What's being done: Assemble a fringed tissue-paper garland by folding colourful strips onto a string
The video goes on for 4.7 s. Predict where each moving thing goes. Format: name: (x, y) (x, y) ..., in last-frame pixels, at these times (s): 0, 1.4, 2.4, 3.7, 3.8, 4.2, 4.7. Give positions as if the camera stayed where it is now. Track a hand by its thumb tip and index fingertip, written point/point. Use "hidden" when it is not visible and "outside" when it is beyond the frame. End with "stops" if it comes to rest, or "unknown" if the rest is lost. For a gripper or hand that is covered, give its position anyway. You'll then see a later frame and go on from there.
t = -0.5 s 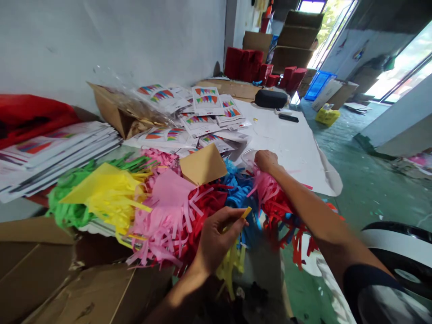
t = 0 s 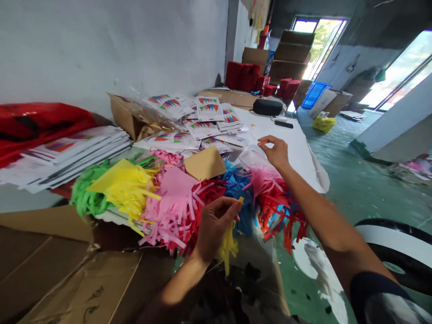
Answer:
yellow tissue-paper tassel: (228, 241) (240, 264) (242, 263) (245, 173) stops
yellow fringed tissue sheet: (124, 184) (124, 184) (124, 184) (129, 182) (119, 178) (117, 147) (136, 201)
left hand: (242, 203)/(241, 208) (280, 267)/(277, 260) (257, 254)/(254, 270) (101, 177)/(96, 183) (83, 165)/(83, 170) (78, 115)/(76, 120) (104, 213)/(105, 215)
right hand: (259, 143)/(257, 141) (282, 256)/(281, 254) (265, 253)/(261, 249) (236, 205)/(228, 205) (234, 208)/(225, 208) (233, 223)/(224, 224) (210, 275)/(196, 272)

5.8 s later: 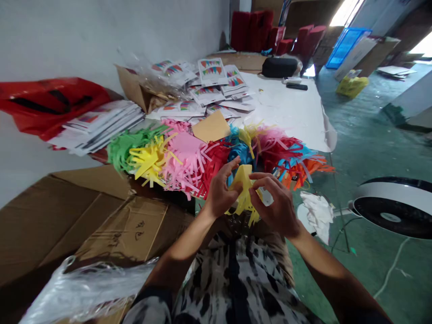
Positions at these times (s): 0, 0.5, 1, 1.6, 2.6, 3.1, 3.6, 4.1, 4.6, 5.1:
yellow fringed tissue sheet: (244, 187) (258, 184) (276, 167) (256, 198) (259, 188) (258, 187) (259, 185) (268, 189) (257, 189) (266, 189)
left hand: (244, 183)/(242, 158) (248, 180)/(254, 169) (228, 162)/(246, 147) (240, 215)/(254, 202) (246, 199)/(241, 204) (243, 187)/(238, 190) (245, 187)/(238, 189) (249, 195)/(257, 198) (231, 200)/(237, 196) (255, 219)/(262, 202)
right hand: (252, 192)/(253, 193) (249, 193)/(260, 167) (309, 170)/(296, 153) (271, 211)/(260, 197) (267, 207)/(266, 210) (269, 198)/(271, 203) (267, 195)/(270, 201) (280, 199)/(278, 189) (270, 215)/(264, 206) (268, 209)/(264, 201)

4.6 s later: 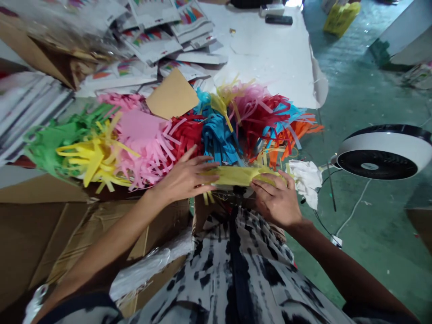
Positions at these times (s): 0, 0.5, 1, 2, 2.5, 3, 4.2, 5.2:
yellow fringed tissue sheet: (236, 176) (248, 174) (242, 185) (239, 181) (231, 181) (244, 180) (242, 178) (242, 177)
left hand: (213, 187)/(219, 180) (242, 201)/(248, 182) (232, 195)/(239, 191) (227, 180)/(227, 174) (199, 183)/(208, 183) (235, 185)/(239, 185) (230, 185)/(238, 181) (237, 178)/(236, 179)
right hand: (257, 193)/(250, 186) (255, 188)/(250, 180) (250, 196)/(248, 190) (253, 178)/(256, 176) (265, 192)/(255, 186) (258, 185)/(254, 186) (257, 183)/(249, 182) (252, 178)/(250, 180)

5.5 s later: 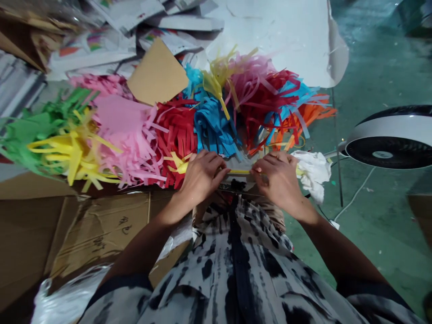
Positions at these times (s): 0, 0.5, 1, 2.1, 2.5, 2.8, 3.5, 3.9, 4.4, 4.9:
yellow fringed tissue sheet: (239, 172) (243, 171) (242, 184) (231, 195) (216, 214) (235, 196) (237, 181) (248, 198) (245, 212) (225, 199)
left hand: (229, 169)/(224, 170) (229, 180)/(239, 174) (224, 194)/(234, 188) (236, 192)/(242, 189) (243, 195)/(238, 190) (240, 171)/(233, 166) (259, 152)/(245, 145) (266, 173)/(254, 168) (272, 190)/(265, 187) (247, 193)/(248, 195)
right hand: (256, 170)/(255, 173) (259, 175)/(250, 173) (256, 197)/(251, 182) (255, 181)/(243, 190) (249, 169)/(243, 176) (232, 148)/(230, 151) (251, 142)/(245, 125) (272, 158)/(265, 160) (274, 180)/(270, 177) (251, 184)/(246, 183)

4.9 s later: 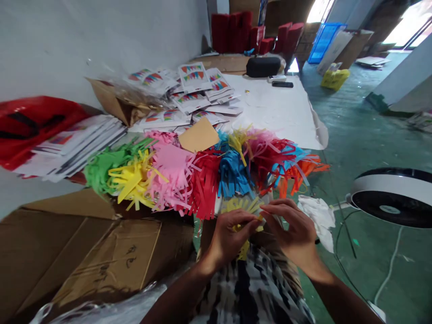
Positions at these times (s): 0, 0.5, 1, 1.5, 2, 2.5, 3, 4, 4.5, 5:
yellow fringed tissue sheet: (244, 225) (227, 219) (224, 207) (218, 208) (222, 204) (222, 212) (232, 210) (241, 204) (236, 208) (243, 133)
left hand: (261, 222)/(262, 225) (234, 200)/(235, 201) (228, 191)/(229, 197) (219, 187)/(221, 188) (232, 199)/(235, 200) (234, 205)/(237, 203) (244, 209)/(246, 202) (250, 201)/(250, 198) (243, 199)/(245, 204) (123, 191)/(133, 189)
right hand: (265, 215)/(261, 212) (245, 116)/(245, 119) (246, 126)/(246, 127) (247, 111)/(245, 110) (243, 192)/(235, 187) (244, 199)/(235, 196) (252, 200)/(247, 200) (257, 197)/(256, 197) (245, 186)/(240, 187) (247, 158)/(237, 156)

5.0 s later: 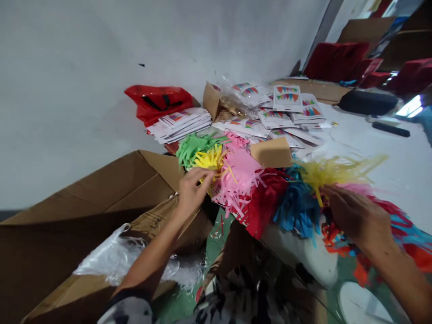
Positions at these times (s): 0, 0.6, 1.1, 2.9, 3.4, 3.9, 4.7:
yellow fringed tissue sheet: (337, 171) (308, 171) (308, 171) (308, 171) (308, 171) (308, 171) hidden
green fringed tissue sheet: (196, 147) (194, 143) (191, 142) (194, 146) (193, 146) (196, 136) (238, 102)
left hand: (212, 174)/(215, 176) (190, 152)/(193, 153) (194, 149)/(192, 152) (190, 140)/(184, 139) (190, 138)/(187, 139) (189, 121)/(184, 125) (192, 115)/(191, 121)
right hand: (335, 201)/(323, 192) (223, 140)/(225, 144) (202, 141)/(205, 142) (205, 140)/(202, 139) (205, 140)/(203, 140) (208, 123)/(206, 124) (251, 82)/(253, 90)

